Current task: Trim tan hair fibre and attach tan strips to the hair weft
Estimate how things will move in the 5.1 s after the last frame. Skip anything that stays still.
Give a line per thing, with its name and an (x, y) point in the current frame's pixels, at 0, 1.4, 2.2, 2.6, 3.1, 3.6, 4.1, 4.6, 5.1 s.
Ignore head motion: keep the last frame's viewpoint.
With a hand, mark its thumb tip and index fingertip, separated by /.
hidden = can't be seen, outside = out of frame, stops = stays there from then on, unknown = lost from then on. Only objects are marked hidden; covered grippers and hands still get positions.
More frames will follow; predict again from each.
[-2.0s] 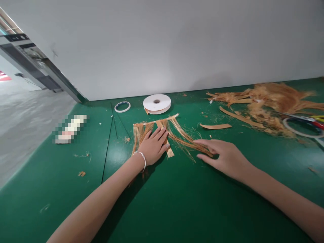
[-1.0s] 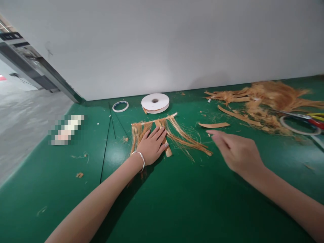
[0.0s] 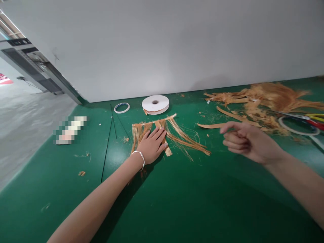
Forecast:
wisp of loose tan thread: hidden hidden hidden hidden hidden hidden hidden (220, 139) (223, 180)
right hand: (231, 123)/(220, 135) (219, 141)/(227, 154) unknown

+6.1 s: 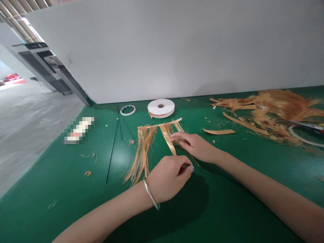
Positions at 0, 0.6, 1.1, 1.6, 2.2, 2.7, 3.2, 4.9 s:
flat tan ribbon strip: (170, 142) (173, 151) (173, 153) (171, 143) stops
left hand: (191, 167)/(193, 173) (173, 152)/(179, 144) (169, 140)/(162, 130) (165, 130)/(162, 128) (163, 125)/(161, 123) (163, 125)/(161, 119) (165, 132)/(164, 124) (162, 130)/(162, 125)
right hand: (180, 143)/(170, 139) (186, 157)/(180, 150) (182, 163)/(178, 160) (180, 164)/(174, 160) (176, 164)/(169, 161) (176, 164)/(169, 162) (176, 164)/(169, 164) (189, 204)/(176, 201)

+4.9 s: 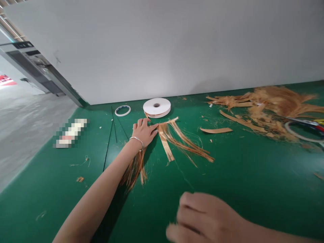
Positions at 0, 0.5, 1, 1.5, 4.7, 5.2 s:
flat tan ribbon strip: (166, 145) (171, 143) (171, 140) (169, 137) (172, 167) (162, 169)
wisp of loose tan thread: (189, 185) (199, 187) (214, 190) hidden hidden hidden
left hand: (157, 130)/(158, 125) (158, 131)/(159, 125) (158, 131)/(159, 125) (158, 131)/(159, 125) (171, 159)/(171, 142) (165, 151)/(166, 132)
right hand: (185, 214)/(171, 210) (202, 149)/(209, 157) (250, 238)/outside unknown

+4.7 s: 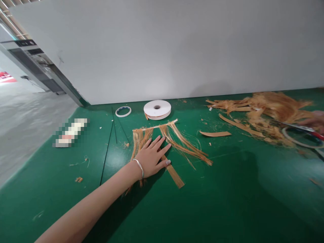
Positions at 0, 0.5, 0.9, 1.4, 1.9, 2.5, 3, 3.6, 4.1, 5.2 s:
small white tape ring: (123, 111) (123, 111) (123, 111) (125, 104) (154, 121) (159, 122) (156, 122) (148, 118) (129, 113) (109, 137)
flat tan ribbon strip: (171, 170) (162, 171) (162, 171) (162, 171) (162, 171) (162, 171) (162, 171) (162, 171) (162, 171) (171, 173)
small piece of white tape: hidden hidden hidden hidden hidden hidden (167, 124) (162, 124) (166, 120) (168, 138)
left hand: (171, 162)/(171, 145) (164, 153)/(166, 134) (139, 121)/(141, 118) (126, 106)/(126, 109) (161, 127)/(165, 118) (166, 134)/(171, 128) (163, 129)/(167, 129) (160, 125)/(157, 130) (141, 123)/(138, 130) (167, 158)/(165, 159)

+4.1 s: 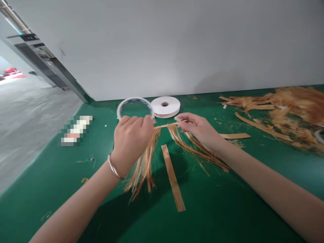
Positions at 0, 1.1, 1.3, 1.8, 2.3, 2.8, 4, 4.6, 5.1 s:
small white tape ring: (136, 112) (114, 138) stops
flat tan ribbon strip: (173, 178) (186, 183) (191, 179) (192, 175) (157, 133) (162, 150) (162, 151) stops
small piece of white tape: (177, 119) (180, 141) (184, 139) (203, 136) (202, 138) (191, 150) (172, 174) (172, 174) (175, 173)
left hand: (151, 125)/(147, 132) (182, 166)/(179, 168) (184, 166)/(182, 166) (191, 159)/(186, 162) (152, 135)/(161, 136) (171, 167)/(172, 164) (170, 185)/(173, 168) stops
right hand: (178, 121)/(175, 119) (183, 161)/(176, 141) (186, 166)/(179, 139) (191, 163)/(199, 134) (204, 140)/(200, 139) (191, 150)/(190, 152) (171, 166)/(176, 166) (174, 169)/(175, 168) (176, 169)/(178, 160)

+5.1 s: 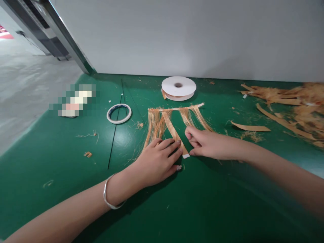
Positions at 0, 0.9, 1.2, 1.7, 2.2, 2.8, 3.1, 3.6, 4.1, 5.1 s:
flat tan ribbon strip: (175, 134) (174, 134) (175, 133) (174, 132) (176, 128) (180, 128) (187, 152) (199, 150) (207, 155) (214, 155)
small piece of white tape: (186, 156) (186, 154) (186, 155) (186, 155) (187, 155) (193, 158) (195, 157) (206, 151) (213, 157) (218, 153)
left hand: (180, 167)/(184, 151) (178, 166)/(185, 155) (179, 166)/(184, 155) (179, 166)/(182, 149) (178, 155)/(186, 143) (183, 152)/(192, 145) (187, 150)/(188, 149) (197, 149)/(194, 151) (214, 154)/(209, 160) (212, 155)/(219, 159)
right hand: (188, 152)/(191, 144) (189, 154)/(188, 139) (188, 154)/(187, 139) (192, 161)/(183, 155) (192, 162)/(178, 150) (200, 161)/(180, 145) (198, 154)/(193, 144) (203, 148)/(202, 151) (212, 152)/(212, 157) (222, 150)/(223, 160)

